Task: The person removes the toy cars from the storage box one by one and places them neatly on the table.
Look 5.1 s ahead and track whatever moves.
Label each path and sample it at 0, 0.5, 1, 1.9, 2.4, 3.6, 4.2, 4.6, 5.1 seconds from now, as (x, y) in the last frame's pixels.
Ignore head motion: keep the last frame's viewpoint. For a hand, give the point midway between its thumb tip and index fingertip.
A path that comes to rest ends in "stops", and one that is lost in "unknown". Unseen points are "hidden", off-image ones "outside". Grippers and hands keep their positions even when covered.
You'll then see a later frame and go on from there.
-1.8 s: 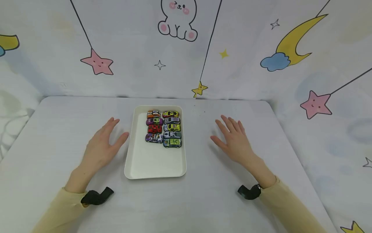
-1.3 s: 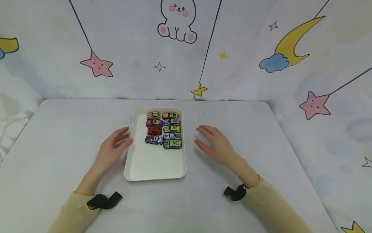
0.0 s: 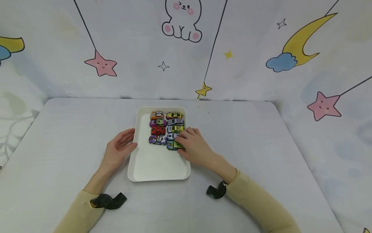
green and blue toy car: (176, 146) (176, 145) (177, 138) (197, 130) (202, 129) (203, 121) stops
right hand: (178, 146) (177, 146) (180, 141) (199, 131) (203, 129) (205, 121) (206, 121) (210, 119) (212, 120)

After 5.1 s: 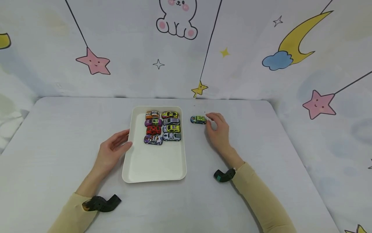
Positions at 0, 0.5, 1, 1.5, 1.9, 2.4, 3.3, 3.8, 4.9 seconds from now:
white and light blue toy car: (172, 137) (172, 137) (172, 137) (172, 137) (172, 138) (171, 138) (169, 135) (172, 133) (196, 129)
right hand: (208, 119) (189, 129) (177, 135) (173, 139) (173, 139) (173, 138) (171, 136) (175, 134) (199, 130)

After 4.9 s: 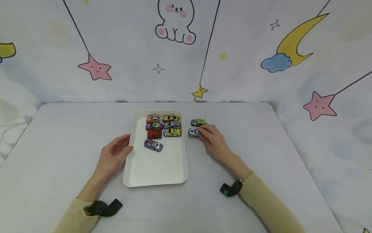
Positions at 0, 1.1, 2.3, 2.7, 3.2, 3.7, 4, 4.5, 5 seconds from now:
right hand: (199, 133) (204, 132) (206, 131) (206, 130) (193, 132) (175, 135) stops

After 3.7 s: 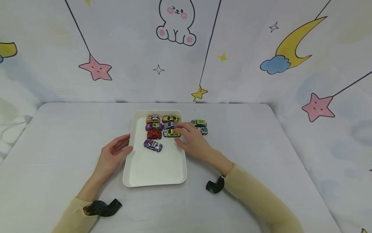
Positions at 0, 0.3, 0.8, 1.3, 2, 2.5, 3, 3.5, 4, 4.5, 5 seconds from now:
yellow and white toy car: (172, 133) (172, 133) (171, 135) (172, 136) (172, 131) (189, 131) (195, 135) (196, 137) (198, 137) stops
right hand: (175, 135) (174, 135) (173, 135) (173, 136) (174, 132) (191, 133) (197, 136) (198, 138) (200, 138) stops

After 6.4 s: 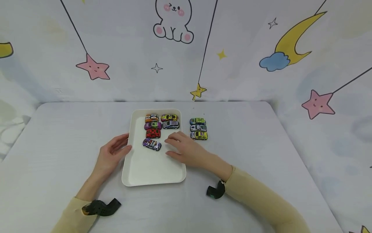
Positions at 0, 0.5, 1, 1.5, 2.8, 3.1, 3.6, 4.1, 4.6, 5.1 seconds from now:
purple and white toy car: (152, 144) (152, 144) (153, 144) (155, 143) (184, 132) (196, 127) (211, 121) stops
right hand: (166, 149) (158, 148) (159, 148) (160, 146) (191, 135) (203, 130) (218, 125) (222, 124) stops

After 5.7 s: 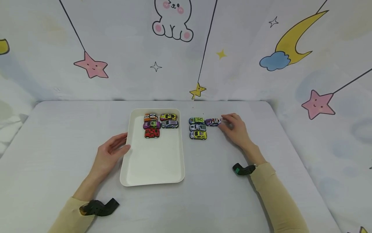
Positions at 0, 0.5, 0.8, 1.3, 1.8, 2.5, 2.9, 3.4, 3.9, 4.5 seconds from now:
silver toy car: (170, 124) (170, 124) (170, 124) (170, 124) (169, 125) (169, 126) (169, 127) (168, 124) (169, 123) (185, 125)
right hand: (222, 121) (209, 116) (193, 119) (174, 123) (173, 124) (173, 127) (173, 126) (172, 124) (174, 124) (190, 125)

